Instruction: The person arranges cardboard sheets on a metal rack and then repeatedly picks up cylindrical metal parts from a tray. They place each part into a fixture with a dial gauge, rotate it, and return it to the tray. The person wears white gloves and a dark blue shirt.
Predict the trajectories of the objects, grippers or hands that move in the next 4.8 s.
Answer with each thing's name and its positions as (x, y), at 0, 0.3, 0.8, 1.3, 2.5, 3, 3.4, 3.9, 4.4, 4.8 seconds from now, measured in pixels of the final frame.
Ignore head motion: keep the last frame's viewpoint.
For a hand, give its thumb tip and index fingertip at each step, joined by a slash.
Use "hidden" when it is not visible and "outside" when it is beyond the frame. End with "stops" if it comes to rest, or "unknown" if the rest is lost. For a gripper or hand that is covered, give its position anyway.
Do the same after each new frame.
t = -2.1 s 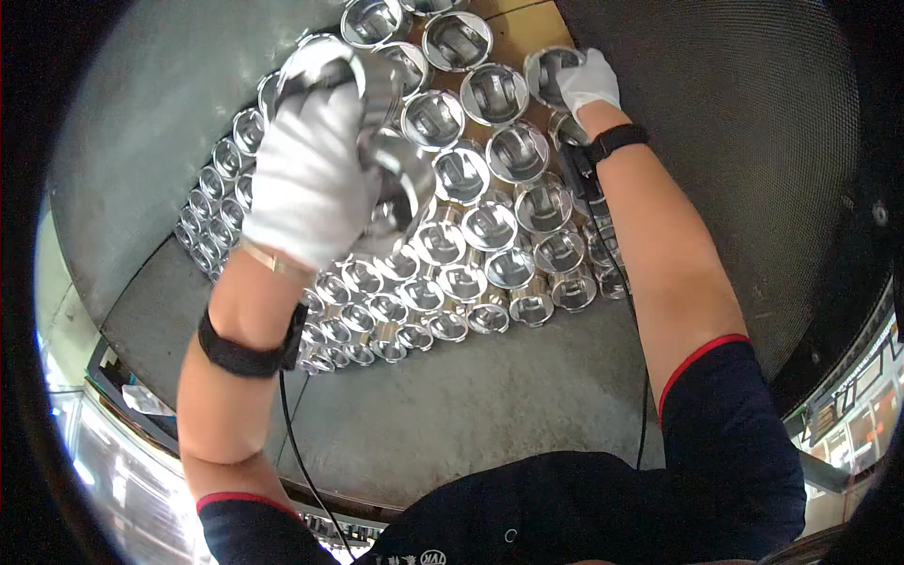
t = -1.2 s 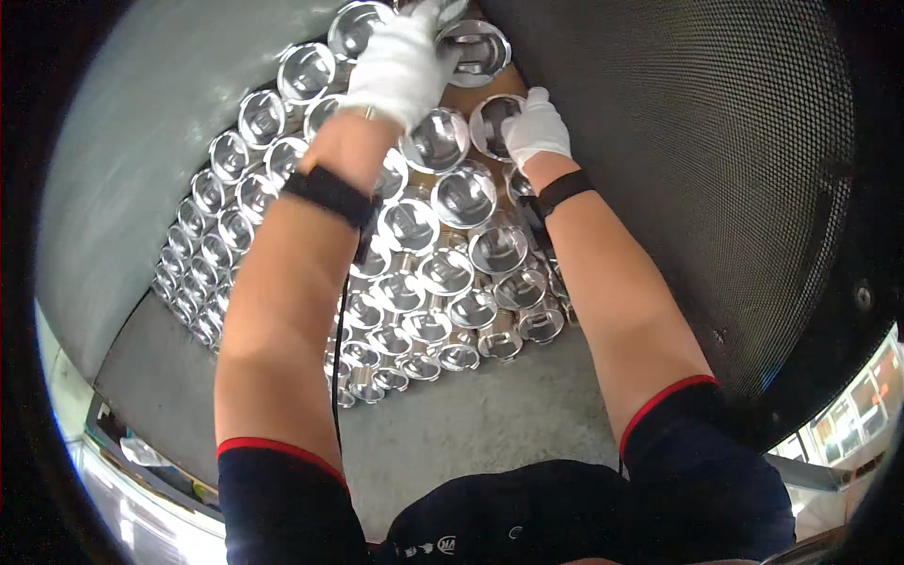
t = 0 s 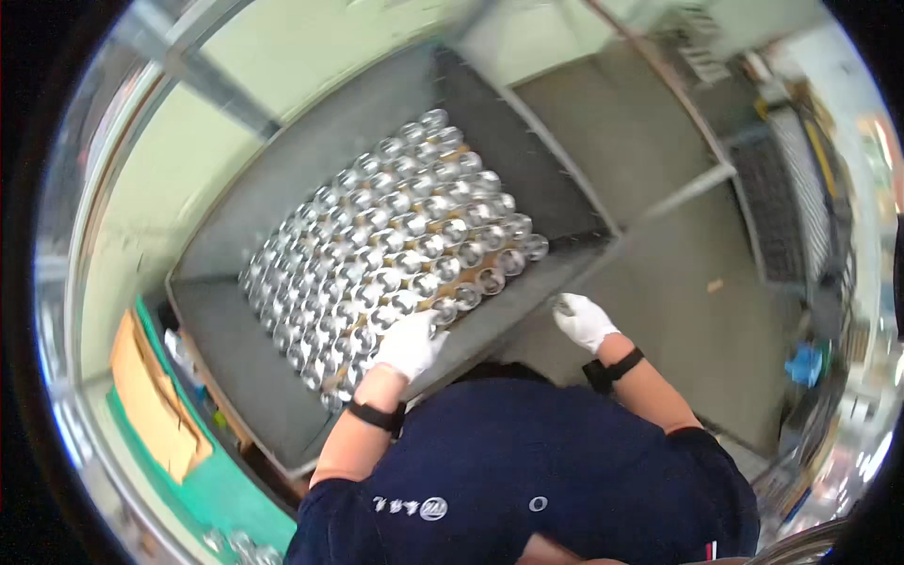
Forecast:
yellow divider board: hidden (635, 544) (635, 544) (635, 544) (652, 523) (672, 564) outside (380, 465) (330, 343) (327, 321)
left hand: (448, 334)/(440, 317) (428, 508)/(421, 474) unknown
right hand: (557, 312)/(556, 302) (555, 416)/(549, 398) (517, 530)/(523, 520) (502, 560)/(506, 555) (597, 550)/(589, 546) outside/(613, 561) outside (622, 456)/(610, 448) (461, 282)/(464, 290) (438, 283)/(441, 291)

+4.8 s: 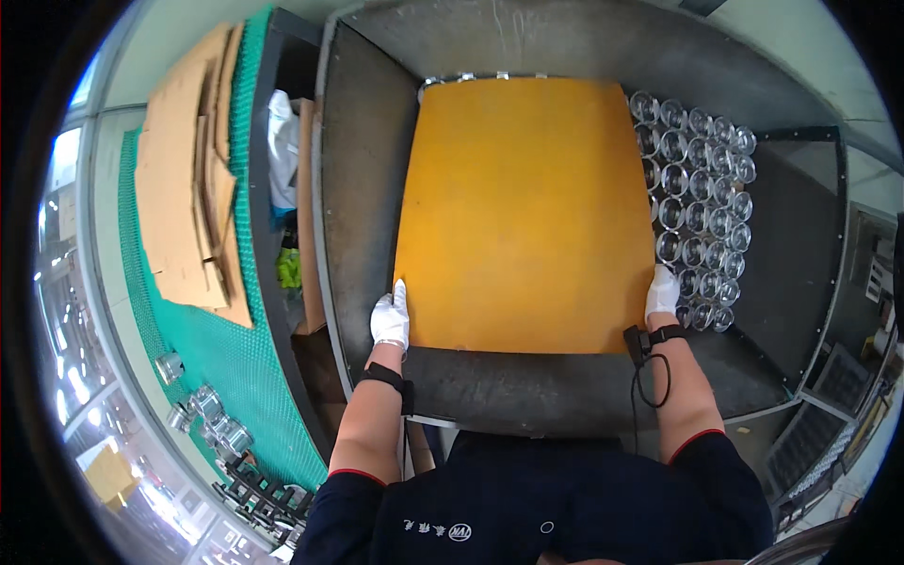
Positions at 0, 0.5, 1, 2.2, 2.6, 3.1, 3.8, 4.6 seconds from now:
yellow divider board: (525, 212) (517, 195) (515, 206) (517, 202) (514, 200) (575, 213) stops
left hand: (401, 284)/(392, 298) (430, 294)/(420, 295) (428, 304)/(411, 300) (436, 306)/(437, 312) (438, 300)/(437, 302) (433, 287)/(427, 280) (434, 333)/(425, 314) (533, 549)/(541, 540)
right hand: (658, 268)/(649, 273) (612, 274)/(611, 274) (605, 269)/(609, 270) (601, 269)/(610, 266) (600, 265)/(608, 258) (633, 291)/(640, 284) (604, 503)/(612, 490) (477, 551)/(478, 544)

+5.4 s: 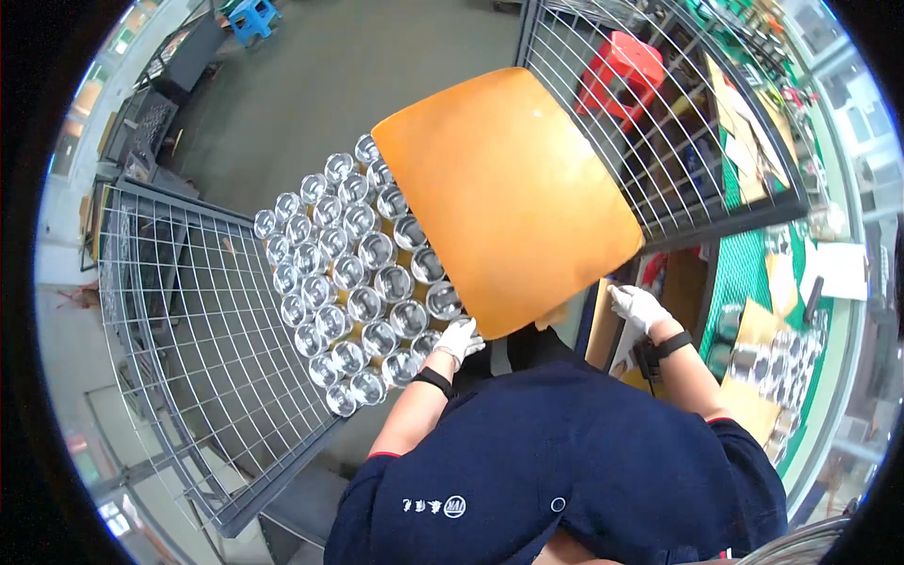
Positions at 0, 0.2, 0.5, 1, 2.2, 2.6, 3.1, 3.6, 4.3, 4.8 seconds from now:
orange-brown divider board: (506, 198) (514, 172) (515, 169) (500, 162) outside outside outside (336, 547) (346, 528) (346, 533)
left hand: (473, 316)/(473, 320) (473, 309)/(478, 321) (454, 310)/(470, 326) (437, 295)/(434, 321) outside outside outside (383, 531)/(396, 527) (391, 520)/(399, 516) (375, 515)/(376, 518)
right hand: (610, 289)/(612, 300) (606, 239)/(613, 246) (608, 199)/(616, 200) (618, 203)/(608, 208) outside (322, 564)/(332, 556) (281, 551)/(286, 540) (290, 498)/(281, 484) (305, 472)/(296, 464) (322, 483)/(312, 486)

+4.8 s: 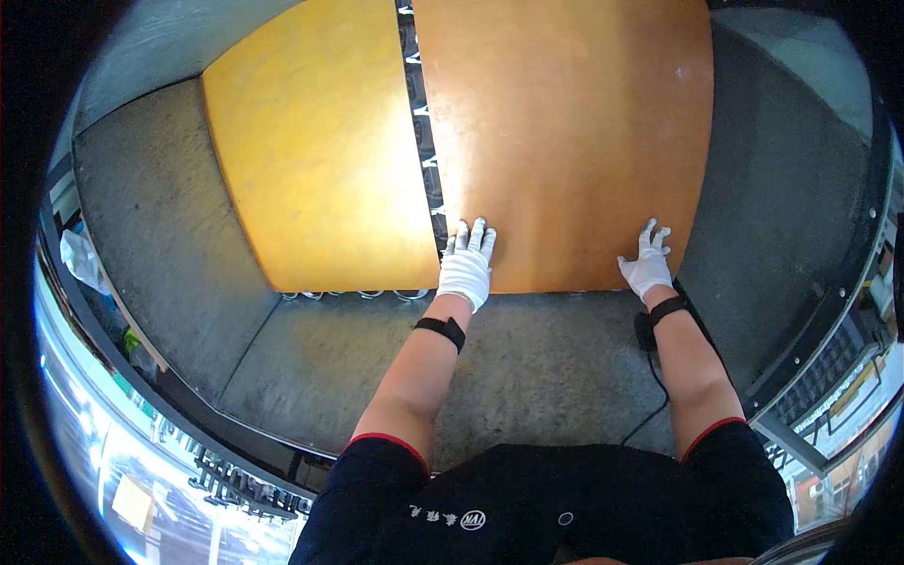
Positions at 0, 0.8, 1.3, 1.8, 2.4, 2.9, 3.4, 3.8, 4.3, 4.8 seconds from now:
plain flattened cardboard sheet: (67, 282) (67, 282) (67, 282) (67, 282) (67, 282) (70, 281) (86, 435) hidden (218, 354) (271, 275)
left hand: (488, 263)/(486, 226) (404, 309)/(400, 286) (267, 452)/(261, 427) outside (109, 384)/(92, 365) (100, 359)/(91, 349) unknown
right hand: (623, 258)/(654, 221) (614, 324)/(614, 309) (492, 482)/(506, 453) (531, 446)/(545, 429) (467, 415)/(484, 408) (501, 419)/(516, 417) (292, 464)/(312, 442) (145, 504)/(149, 451) (253, 502)/(259, 469) (305, 361)/(313, 360)

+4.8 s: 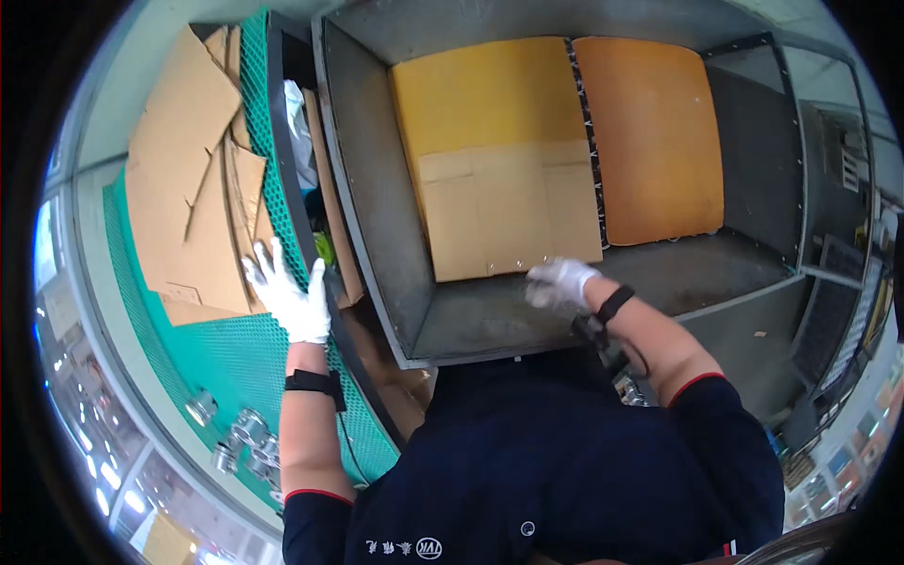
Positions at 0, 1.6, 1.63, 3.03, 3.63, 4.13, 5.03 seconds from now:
cardboard sheet with printed dimensions: (177, 191) (177, 191) (177, 191) (97, 408) (153, 304) (514, 504) (670, 321)
cardboard sheet with white label and number 3: hidden hidden hidden (129, 409) (129, 409) (129, 409) (159, 257)
left hand: (316, 263)/(273, 238) (318, 272)/(268, 248) (321, 271)/(272, 247) (135, 504)/(129, 496) (133, 423)/(124, 389) (349, 549)/(345, 543) (236, 277)/(221, 274)
right hand: (534, 281)/(533, 287) (535, 193)/(522, 183) (537, 194)/(528, 187) (607, 263)/(611, 252) (489, 387)/(465, 310) (617, 457)/outside (773, 361)/(789, 361)

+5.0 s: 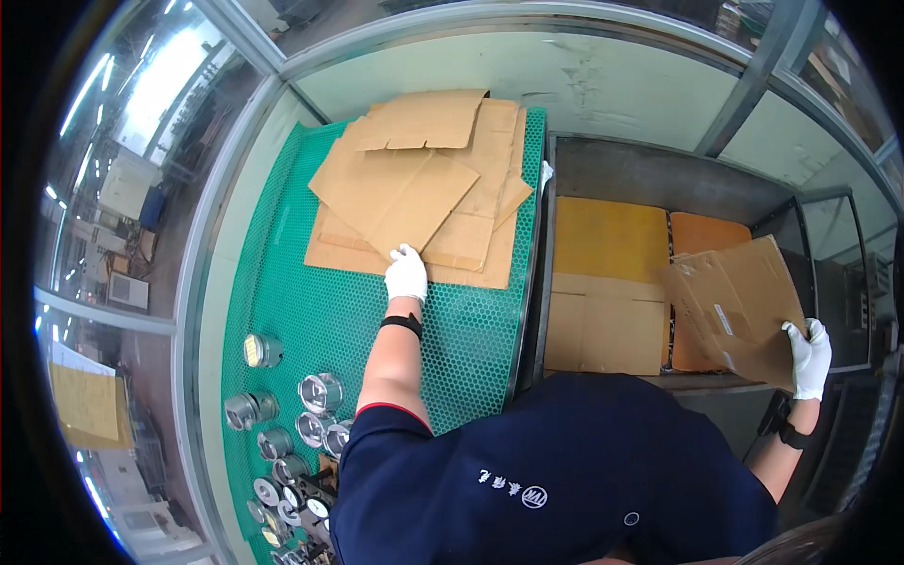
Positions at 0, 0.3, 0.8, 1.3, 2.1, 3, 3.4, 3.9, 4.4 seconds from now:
cardboard sheet with printed dimensions: (737, 311) (727, 316) (752, 308) (772, 279) (730, 263) (734, 254) (742, 254) stops
cardboard sheet with white label and number 3: (395, 191) (389, 185) (290, 239) (433, 179) (581, 291) (599, 292) (657, 303) (720, 344) (713, 366)
left hand: (419, 261)/(403, 253) (391, 252)/(388, 251) (223, 319)/(215, 308) (377, 113)/(339, 59) (635, 211)/(627, 206) (640, 225)/(638, 223) (640, 296)/(637, 289) (663, 360)/(655, 355) (648, 365)/(638, 364)
right hand: (793, 327)/(802, 327) (793, 331)/(797, 333) (817, 322)/(821, 326) (813, 286)/(817, 295) (736, 318)/(733, 326) (727, 306)/(722, 313) (717, 349)/(710, 347) (763, 364)/(763, 363) (758, 387)/(763, 385)

